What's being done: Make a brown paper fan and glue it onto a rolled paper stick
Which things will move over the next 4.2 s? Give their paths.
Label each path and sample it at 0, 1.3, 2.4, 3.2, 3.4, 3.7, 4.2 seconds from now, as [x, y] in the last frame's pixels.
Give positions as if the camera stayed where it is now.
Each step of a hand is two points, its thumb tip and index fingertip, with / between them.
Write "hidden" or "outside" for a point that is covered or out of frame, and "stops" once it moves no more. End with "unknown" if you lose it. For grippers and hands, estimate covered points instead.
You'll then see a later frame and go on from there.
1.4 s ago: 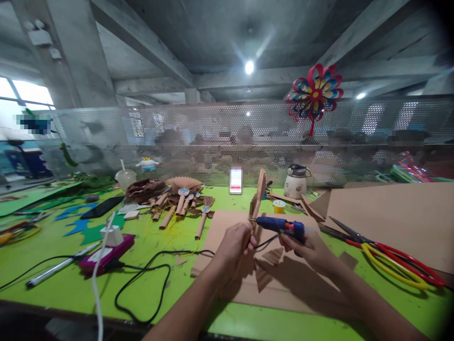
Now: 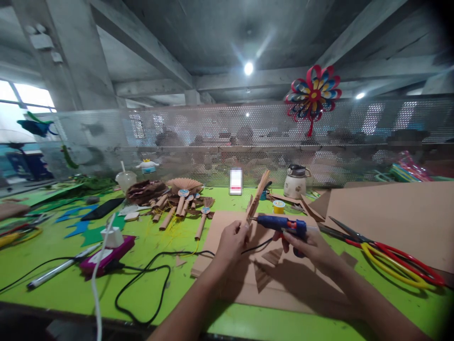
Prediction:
brown paper fan on rolled stick: [254, 207] [259, 206] [251, 202] [254, 204] [258, 204] [271, 211] [273, 215]
blue hot glue gun: [284, 225] [286, 225] hidden [275, 227] [279, 227] [284, 231] [284, 231]
left hand: [251, 223]/[248, 238] [254, 226]/[255, 239] [249, 221]/[251, 231] [252, 224]/[252, 236] [256, 228]/[254, 241] [262, 233]/[264, 230] [263, 236]/[268, 232]

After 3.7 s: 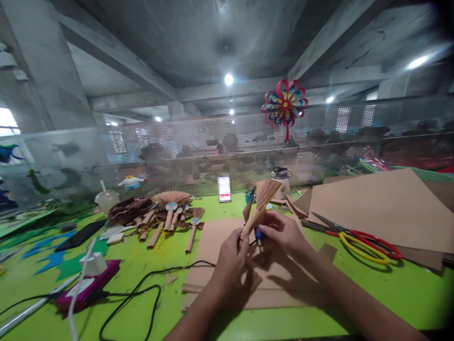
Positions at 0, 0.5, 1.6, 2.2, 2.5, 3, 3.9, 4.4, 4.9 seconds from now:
left hand: [249, 237]/[252, 234] [250, 240]/[255, 235] [248, 241]/[247, 244] [246, 240]/[244, 246] [244, 238]/[242, 245] [249, 244]/[251, 241] [248, 237]/[257, 235] [249, 237]/[258, 239] [249, 233]/[249, 245]
right hand: [261, 227]/[260, 219] [264, 224]/[264, 222] [263, 228]/[261, 226] [260, 234]/[260, 228] [258, 239]/[258, 234] [258, 244]/[257, 241] [257, 259]/[250, 246] [255, 267]/[247, 249] [260, 265]/[245, 252]

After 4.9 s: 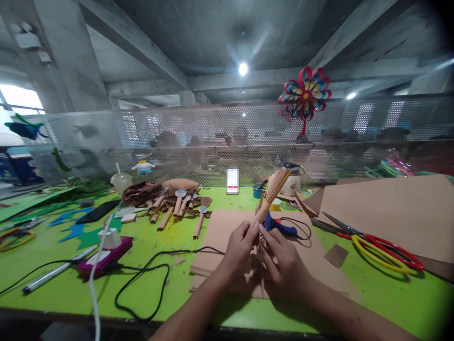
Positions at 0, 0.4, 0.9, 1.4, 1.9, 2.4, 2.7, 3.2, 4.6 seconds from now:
brown paper fan on rolled stick: [264, 210] [264, 211] [267, 215] [263, 213] [264, 214] [273, 219] [273, 220] [275, 219] [268, 213]
left hand: [259, 224]/[258, 236] [263, 225]/[259, 235] [256, 227]/[267, 244] [252, 224]/[261, 235] [255, 226]/[264, 237] [257, 235]/[262, 248] [259, 236]/[260, 247] [265, 237]/[265, 249] [258, 234]/[270, 234]
right hand: [267, 257]/[253, 243] [270, 245]/[258, 233] [276, 232]/[269, 227] [278, 230]/[271, 225] [278, 231]/[271, 227] [274, 245]/[261, 228] [273, 247]/[261, 231] [272, 248]/[261, 233] [281, 220]/[273, 223]

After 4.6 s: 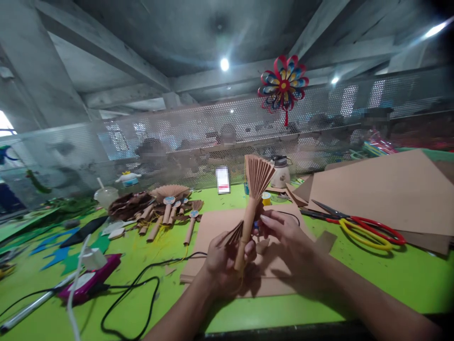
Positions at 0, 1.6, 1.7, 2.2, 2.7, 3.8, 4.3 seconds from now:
brown paper fan on rolled stick: [250, 212] [269, 211] [269, 211] [275, 204] [268, 208] [268, 213] [265, 213]
left hand: [242, 234]/[254, 233] [232, 217]/[228, 225] [225, 211]/[222, 220] [227, 205]/[222, 219] [254, 230]/[261, 230] [262, 235]/[267, 238] [263, 231]/[265, 225]
right hand: [262, 218]/[256, 221] [272, 205]/[270, 207] [275, 203]/[273, 205] [280, 198]/[278, 197] [273, 205]/[268, 205] [272, 206]/[265, 205] [269, 206]/[263, 207]

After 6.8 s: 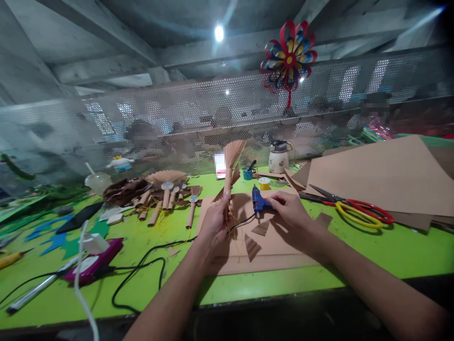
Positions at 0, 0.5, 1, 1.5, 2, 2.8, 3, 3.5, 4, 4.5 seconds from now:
brown paper fan on rolled stick: [228, 184] [234, 175] [229, 177] [231, 173] [238, 175] [240, 175] [240, 176] [240, 176] [238, 177] [242, 178]
blue hot glue gun: [261, 203] [261, 204] [267, 197] [279, 186] [281, 195] stops
left hand: [231, 193]/[235, 198] [237, 191]/[242, 197] [227, 193]/[240, 199] [229, 196]/[241, 202] [233, 200]/[245, 208] [233, 201]/[247, 209] [231, 201]/[248, 209] [230, 201]/[248, 210] [229, 199]/[246, 208] [233, 202]/[250, 211]
right hand: [270, 200]/[267, 202] [270, 211]/[264, 204] unknown

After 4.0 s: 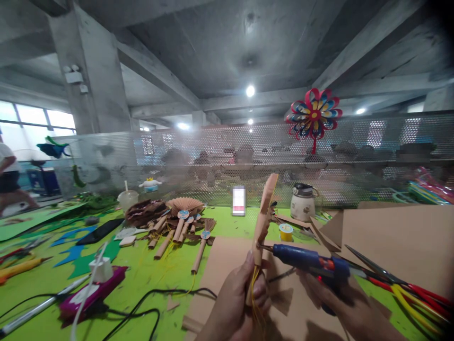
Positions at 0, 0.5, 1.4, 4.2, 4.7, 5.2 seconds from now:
brown paper fan on rolled stick: [262, 224] [267, 227] [262, 227] [254, 225] [249, 226] [260, 230]
blue hot glue gun: [315, 263] [314, 265] [317, 268] hidden hidden [283, 268]
left hand: [249, 251]/[269, 266] [255, 255]/[274, 272] [251, 252]/[269, 269] [245, 248]/[261, 264] [242, 246]/[258, 258] [251, 253]/[264, 267]
right hand: [316, 289]/[303, 282] [314, 291]/[304, 280] [321, 293]/[312, 286] unknown

